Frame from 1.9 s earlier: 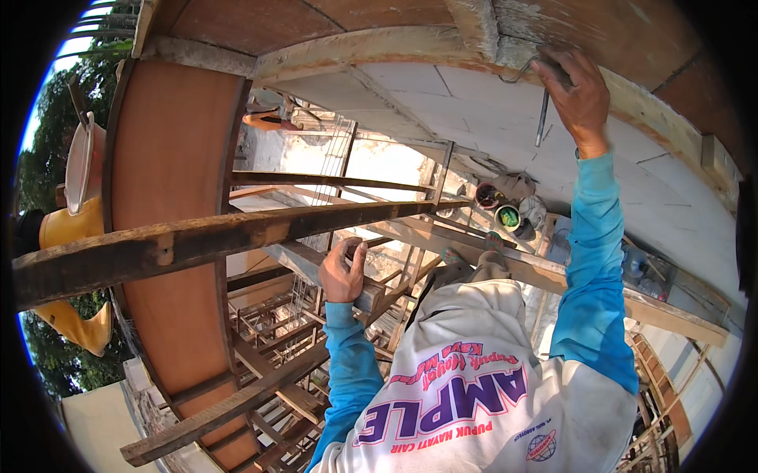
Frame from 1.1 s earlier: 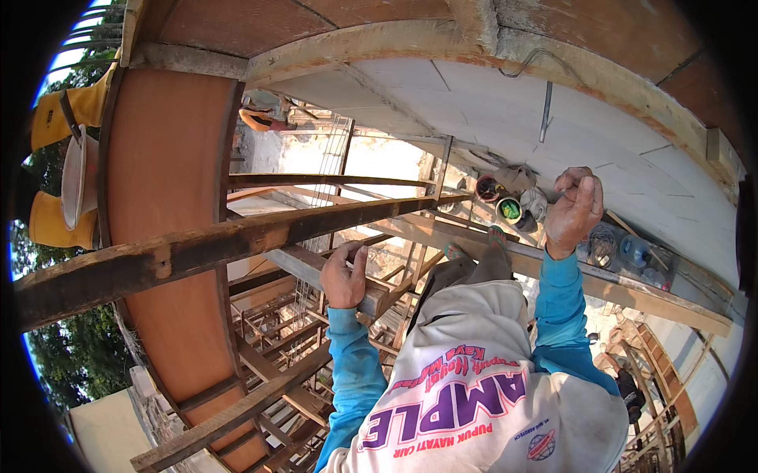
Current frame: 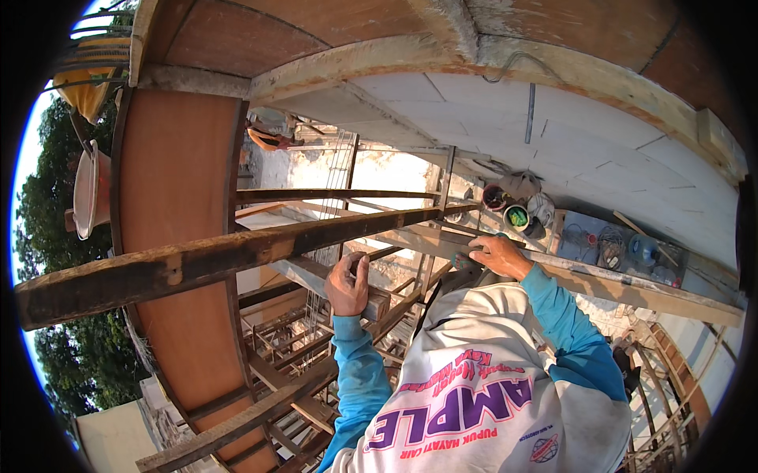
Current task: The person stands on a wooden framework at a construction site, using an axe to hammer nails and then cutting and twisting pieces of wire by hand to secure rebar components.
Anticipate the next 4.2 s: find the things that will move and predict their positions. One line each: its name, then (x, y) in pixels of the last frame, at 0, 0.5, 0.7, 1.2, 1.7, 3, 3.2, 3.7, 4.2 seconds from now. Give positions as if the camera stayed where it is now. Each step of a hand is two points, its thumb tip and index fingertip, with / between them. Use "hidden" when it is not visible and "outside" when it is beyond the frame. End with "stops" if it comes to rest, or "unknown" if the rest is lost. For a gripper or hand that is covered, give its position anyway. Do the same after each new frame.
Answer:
pale pink plastic bucket: (92, 192) (92, 192) (92, 192) (92, 192) (101, 174) (98, 183) (91, 185) (91, 187) (90, 193)
left hand: (367, 259)/(364, 258) (369, 256)/(365, 252) (372, 258)/(367, 252) (369, 254)/(369, 246) (145, 282)/(142, 278) (100, 228)/(92, 225) (99, 232)/(90, 228) (96, 232)/(87, 228) (93, 240)/(85, 233)
right hand: (473, 256)/(473, 245) (440, 225)/(440, 217) (380, 211)/(377, 207) (107, 201)/(110, 197) (108, 193)/(102, 192) (102, 199)/(103, 196) (109, 205)/(109, 203) (106, 202)/(104, 202) (103, 204)/(100, 200)

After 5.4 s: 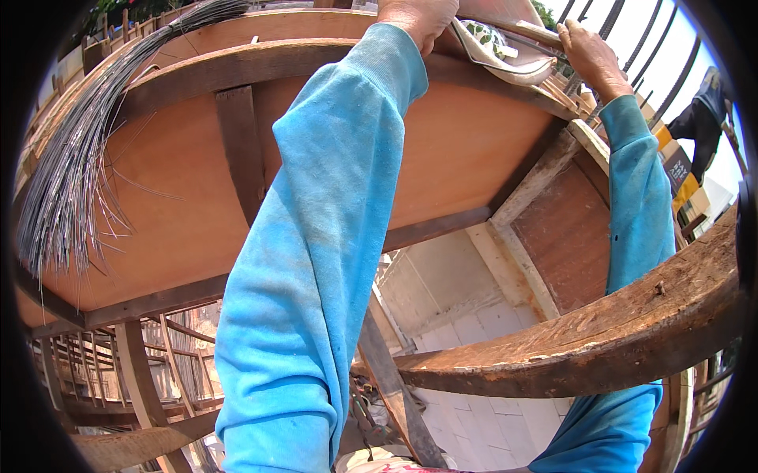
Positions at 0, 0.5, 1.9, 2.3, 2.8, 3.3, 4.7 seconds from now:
pale pink plastic bucket: (503, 41) (500, 30) (530, 22) stops
axe with wooden handle: (527, 31) (555, 7) (526, 405) (518, 427) (504, 434) (539, 438) (693, 300)
left hand: outside outside (522, 437)/(525, 432) (506, 453)/(508, 449) (497, 457)/(499, 457) (518, 447)/(516, 447) (518, 433)/(515, 431)
right hand: (556, 23)/(562, 24) (601, 19)/(606, 14) (521, 442)/(514, 450) (514, 458)/(507, 468) (512, 458)/(495, 465) (522, 466)/(514, 460) (692, 358)/(706, 341)

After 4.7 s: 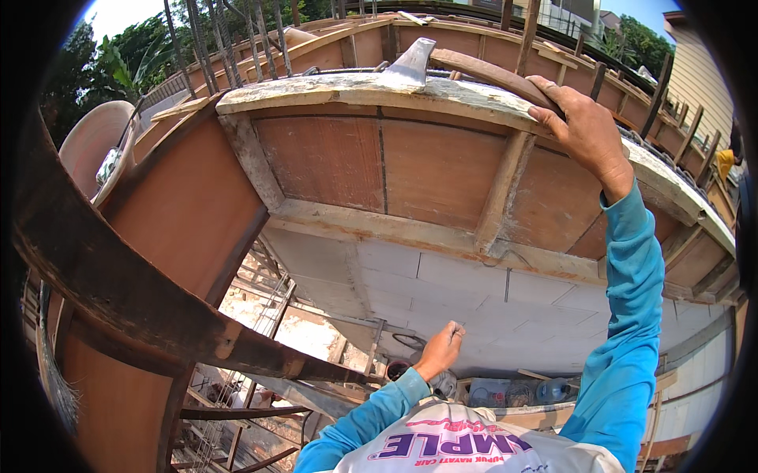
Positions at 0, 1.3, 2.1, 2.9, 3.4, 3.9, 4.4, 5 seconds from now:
axe with wooden handle: (474, 70) (509, 86) stops
short piece of tie wire: (509, 251) (503, 257) (495, 279) (504, 277) (495, 277) (496, 269) (501, 280) (505, 273)
small steel nail: (456, 330) hidden (481, 274) (493, 276) (487, 271) (490, 266) hidden hidden
left hand: (460, 333)/(461, 332) (477, 335)/(478, 331) (485, 269)/(482, 271) (496, 279)/(493, 277) (489, 272)/(487, 270) (490, 264)/(488, 263) (500, 274)/(498, 272) (497, 269)/(497, 271)
right hand: (536, 113)/(537, 79) (508, 267)/(506, 256) (500, 284)/(504, 284) (505, 278)/(510, 286) (492, 289)/(496, 290) (501, 269)/(494, 279) (499, 289)/(500, 295) (510, 268)/(506, 277)

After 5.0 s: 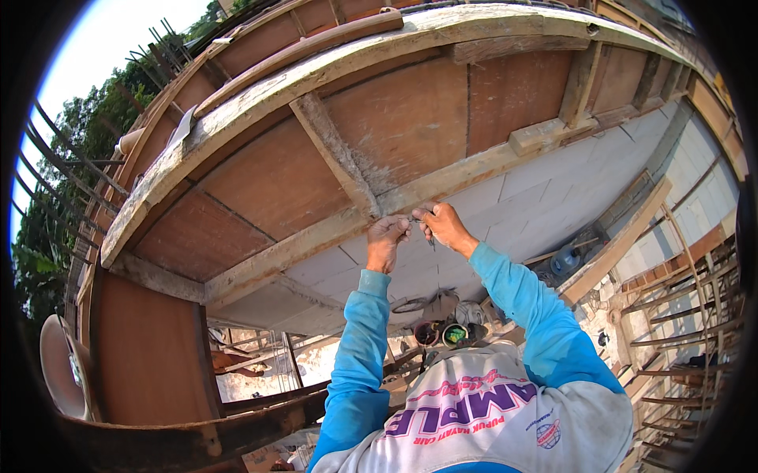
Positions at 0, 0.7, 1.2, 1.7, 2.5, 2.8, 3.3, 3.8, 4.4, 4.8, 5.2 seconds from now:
short piece of tie wire: (413, 220) (418, 237) (422, 229) (417, 237) (418, 233) (419, 230) (408, 224) (407, 244) (401, 248) (406, 237) (405, 247)
left hand: (406, 221)/(408, 221) (428, 239)/(426, 236) (419, 229)/(418, 244) (431, 232)/(418, 242) (411, 229)/(410, 235) (407, 230)/(407, 235) (407, 230)/(405, 234) (403, 240)/(406, 246) (389, 248)/(395, 253) (403, 239)/(407, 244) (399, 241)/(400, 243)
right hand: (417, 212)/(420, 221) (422, 232)/(432, 230) (424, 229)/(427, 217) (428, 241)/(419, 231) (424, 236)/(416, 228) (417, 235)/(411, 225) (414, 227)/(407, 217) (416, 246)/(407, 235) (409, 259)/(400, 249) (413, 244)/(409, 234) (414, 250)/(409, 241)

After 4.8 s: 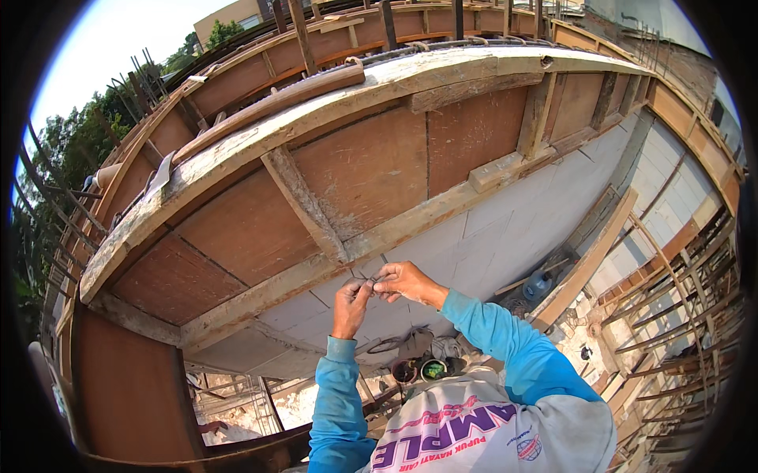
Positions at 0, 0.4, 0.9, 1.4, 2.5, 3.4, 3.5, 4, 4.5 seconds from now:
short piece of tie wire: (373, 283) (373, 293) (366, 292) (384, 284) (377, 281) (365, 259) (366, 255) (362, 245) (362, 248)
left hand: (370, 285)/(374, 289) (366, 287)/(368, 289) (363, 286)/(366, 290) (376, 283)/(375, 284) (373, 279)/(374, 278) (367, 266)/(362, 265) (368, 263)/(363, 263) (368, 258)/(364, 253) (364, 260)/(362, 255)
right hand: (379, 289)/(376, 280) (382, 295)/(376, 287) (383, 291)/(372, 290) (390, 272)/(391, 260) (391, 275)/(381, 275) (375, 255)/(371, 250) (373, 251)/(369, 246) (367, 240)/(370, 237) (364, 241)/(367, 240)

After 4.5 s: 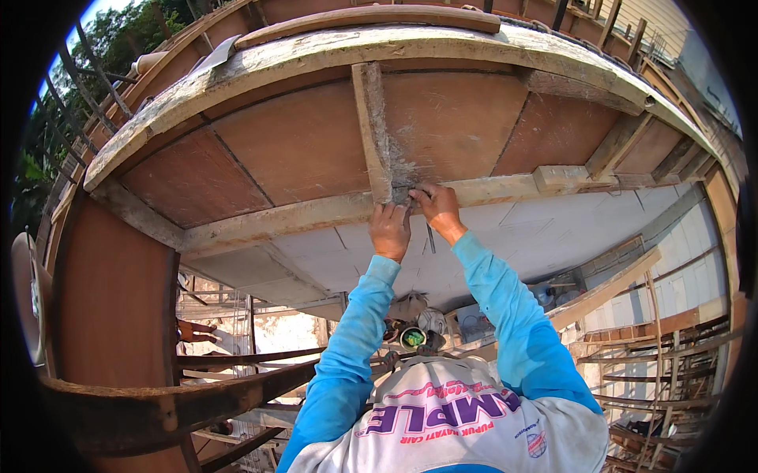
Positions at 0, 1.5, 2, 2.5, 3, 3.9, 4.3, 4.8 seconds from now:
axe with wooden handle: (346, 18) (357, 37) (478, 214) (467, 207) (481, 192) (534, 199) (507, 195) (462, 222)
right hand: (414, 193)/(416, 192) (383, 59)/(417, 37) (482, 256)/(488, 252) (476, 245)/(486, 240) (479, 246)/(490, 241) (490, 243)/(499, 240) (480, 244)/(492, 240) (462, 258)/(475, 254)

